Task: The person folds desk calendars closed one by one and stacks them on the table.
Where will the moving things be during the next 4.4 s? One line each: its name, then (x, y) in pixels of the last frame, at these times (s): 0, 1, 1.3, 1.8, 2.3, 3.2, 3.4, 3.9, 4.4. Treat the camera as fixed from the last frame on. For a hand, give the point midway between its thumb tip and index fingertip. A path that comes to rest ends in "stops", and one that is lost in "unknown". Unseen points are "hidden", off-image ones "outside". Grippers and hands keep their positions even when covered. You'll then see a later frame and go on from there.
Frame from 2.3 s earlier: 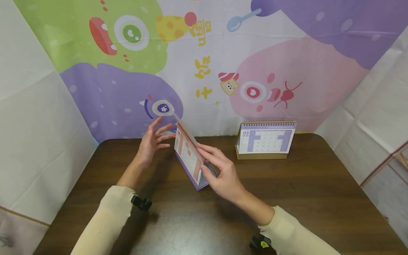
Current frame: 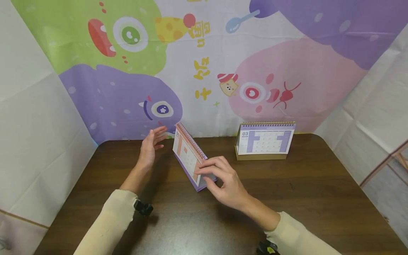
left hand: (160, 128) (170, 130) stops
right hand: (200, 173) (212, 164) (212, 167) stops

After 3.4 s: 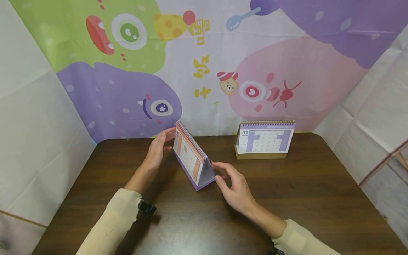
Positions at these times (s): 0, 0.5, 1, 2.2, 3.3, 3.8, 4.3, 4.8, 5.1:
purple spiral desk calendar: (193, 157) (194, 157) (195, 155) (197, 152) (193, 150) (191, 153) (187, 151) (184, 151) (184, 152)
left hand: (170, 130) (170, 129) (170, 130) (172, 121) (168, 117) (158, 113) (149, 114) (143, 117) (141, 119)
right hand: (211, 168) (212, 169) (212, 167) (215, 152) (204, 154) (199, 157) (195, 163) (193, 167) (192, 170)

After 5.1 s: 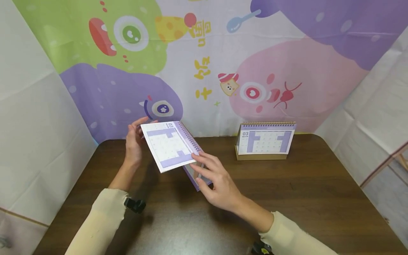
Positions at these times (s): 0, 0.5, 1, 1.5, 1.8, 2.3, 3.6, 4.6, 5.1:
purple spiral desk calendar: (184, 153) (184, 154) (187, 156) (192, 157) (193, 157) stops
left hand: (142, 120) (143, 124) (147, 128) (153, 129) (159, 129) (165, 128) (170, 131) (176, 123) (182, 123)
right hand: (192, 170) (192, 173) (192, 176) (200, 170) (205, 168) (215, 157) (217, 162) stops

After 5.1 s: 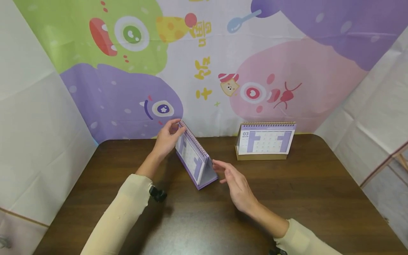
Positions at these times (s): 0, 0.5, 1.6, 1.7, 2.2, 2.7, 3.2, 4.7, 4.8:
right hand: (217, 164) (217, 163) (220, 163) (219, 162) (223, 159) (224, 152) (229, 147) (224, 137) (224, 138)

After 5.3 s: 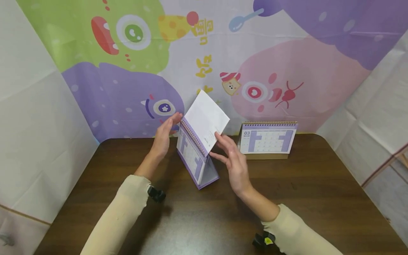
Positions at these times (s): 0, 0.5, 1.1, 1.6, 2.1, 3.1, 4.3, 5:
purple spiral desk calendar: (199, 149) (197, 149) (196, 151) (189, 150) (186, 151) (184, 153) (190, 155) (192, 155)
left hand: (176, 117) (169, 112) (163, 110) (156, 113) (150, 117) (151, 129) (167, 134) (165, 133)
right hand: (220, 139) (213, 144) (206, 149) (197, 157) (192, 164) (189, 177) (188, 186) (194, 187)

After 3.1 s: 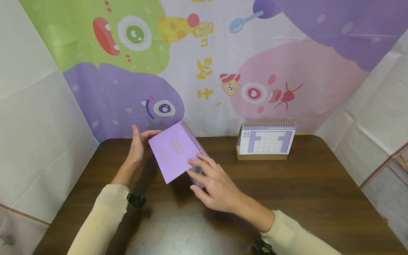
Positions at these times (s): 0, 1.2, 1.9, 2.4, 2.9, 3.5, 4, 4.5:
purple spiral desk calendar: (184, 154) (190, 155) (192, 155) (194, 156) stops
left hand: (151, 129) (167, 134) (165, 133) (168, 130) stops
right hand: (189, 177) (188, 186) (194, 187) (202, 170) (201, 160) (203, 157) stops

